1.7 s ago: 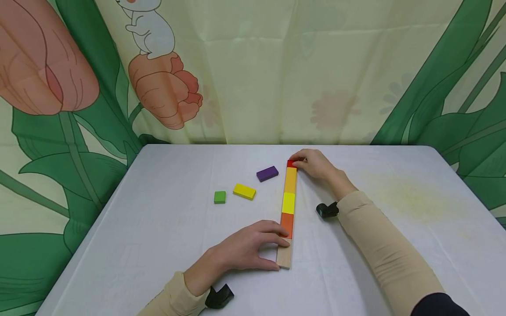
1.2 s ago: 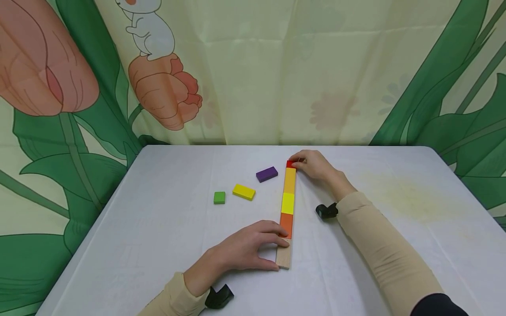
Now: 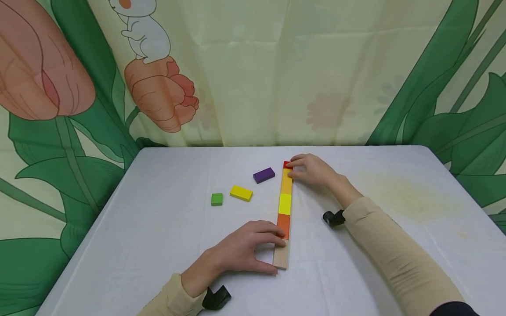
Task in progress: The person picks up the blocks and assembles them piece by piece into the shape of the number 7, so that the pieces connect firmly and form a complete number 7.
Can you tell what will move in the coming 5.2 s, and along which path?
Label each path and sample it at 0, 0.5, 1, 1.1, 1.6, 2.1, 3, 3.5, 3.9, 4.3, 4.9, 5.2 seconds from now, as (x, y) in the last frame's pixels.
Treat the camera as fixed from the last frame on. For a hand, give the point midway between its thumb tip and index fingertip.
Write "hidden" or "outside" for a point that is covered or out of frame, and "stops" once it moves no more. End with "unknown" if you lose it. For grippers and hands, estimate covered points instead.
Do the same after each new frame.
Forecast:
purple rectangular block: (264, 176) (264, 176) (264, 176) (264, 176) (264, 175) (264, 174) (267, 172) (270, 168) (273, 166) stops
left hand: (284, 261) (284, 248) (274, 203) (273, 196) (272, 182) (272, 176) (272, 171) (276, 168) (278, 166) stops

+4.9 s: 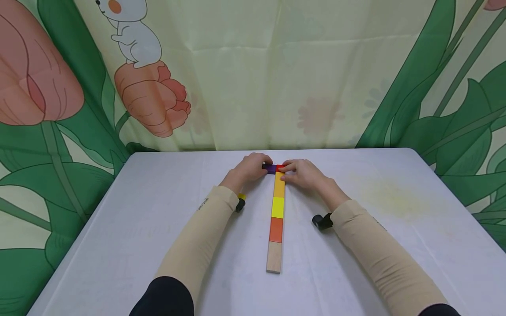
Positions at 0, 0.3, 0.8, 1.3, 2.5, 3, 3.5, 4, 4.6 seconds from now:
left hand: (273, 168) (273, 168) (273, 169) (270, 167) (243, 181) (243, 184) (244, 186) unknown

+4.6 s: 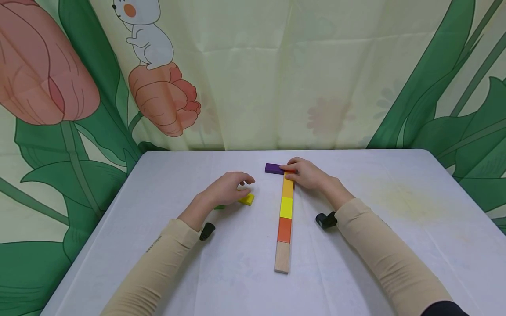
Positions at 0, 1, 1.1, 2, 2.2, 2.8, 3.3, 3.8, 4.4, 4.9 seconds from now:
yellow rectangular block: (244, 197) (244, 197) (244, 197) (243, 188) (244, 184) (249, 175) (253, 170) (255, 167) stops
left hand: (254, 188) (255, 191) (254, 194) (251, 191) (251, 188) (255, 177) (259, 172) (262, 169) stops

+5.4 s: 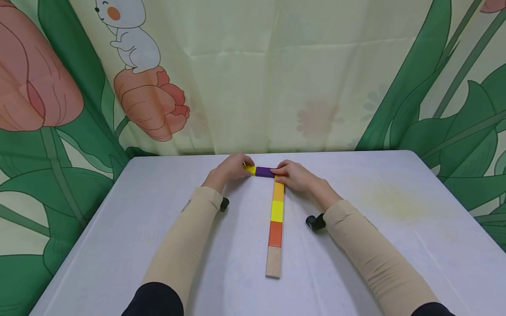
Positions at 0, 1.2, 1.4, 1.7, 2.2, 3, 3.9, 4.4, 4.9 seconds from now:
small green square block: (208, 207) (208, 207) (208, 207) (208, 207) (208, 207) (208, 207) (208, 206) (211, 200) (215, 186)
left hand: (255, 171) (255, 171) (255, 170) (251, 166) (238, 172) (223, 192) (212, 209) (215, 202) (219, 187)

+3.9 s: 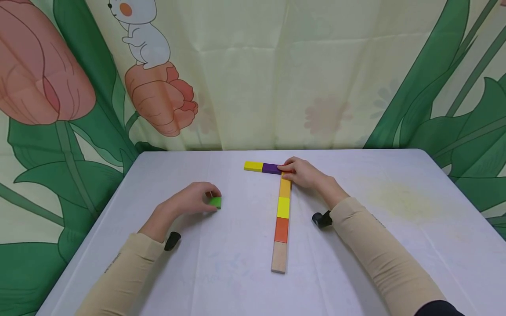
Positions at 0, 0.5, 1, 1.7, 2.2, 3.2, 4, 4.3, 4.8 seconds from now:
small green square block: (215, 202) (218, 195) (223, 182) (230, 171) (235, 166) (239, 164) stops
left hand: (220, 205) (223, 198) (226, 184) (234, 172) (238, 167) (244, 164) stops

